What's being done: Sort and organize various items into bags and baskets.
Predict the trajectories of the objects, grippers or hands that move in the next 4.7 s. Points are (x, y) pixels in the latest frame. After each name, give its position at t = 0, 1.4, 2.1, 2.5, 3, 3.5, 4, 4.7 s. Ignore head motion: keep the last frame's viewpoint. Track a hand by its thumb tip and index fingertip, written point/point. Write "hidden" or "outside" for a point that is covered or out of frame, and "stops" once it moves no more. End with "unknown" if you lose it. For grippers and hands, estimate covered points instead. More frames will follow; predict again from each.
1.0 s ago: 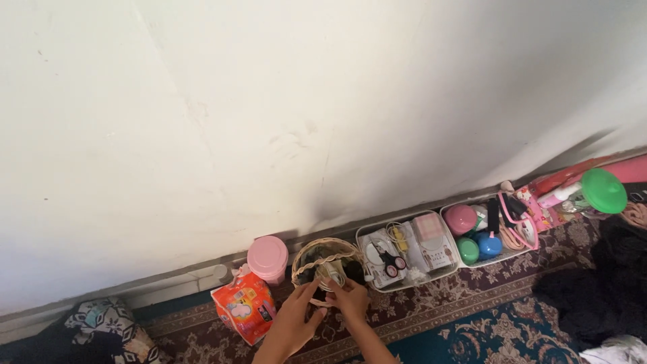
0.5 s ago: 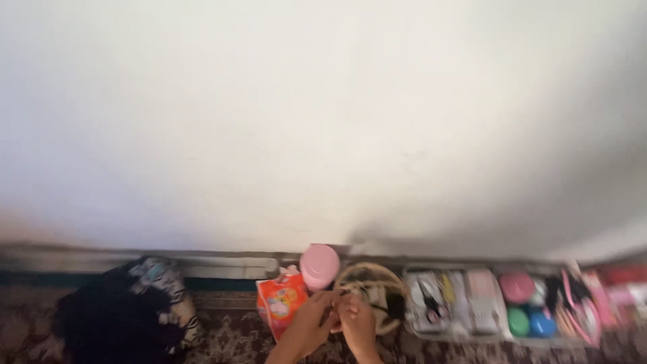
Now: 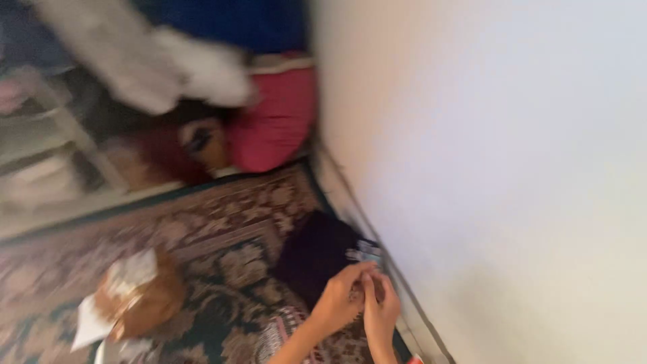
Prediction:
brown plastic bag: (139, 293) (126, 260) (184, 275) (162, 289) (181, 294) (160, 282) (123, 298) (114, 296)
white paper scraps: (93, 326) (93, 326) (124, 295) (186, 256) (178, 275) (171, 291) (142, 307) (147, 306)
left hand: (362, 291)/(371, 263) (142, 354)/(138, 299) (127, 308)/(118, 304) (170, 282)/(170, 265) (196, 320)/(198, 313) (121, 290)/(76, 280) (127, 325)/(124, 315) (155, 319)/(128, 321)
right hand: (367, 280)/(365, 278) (180, 265)/(191, 253) (211, 283)/(239, 269) (222, 267)/(228, 262) (232, 269)/(230, 276) (224, 258)/(218, 267) (174, 297)/(187, 288) (147, 288)/(152, 260)

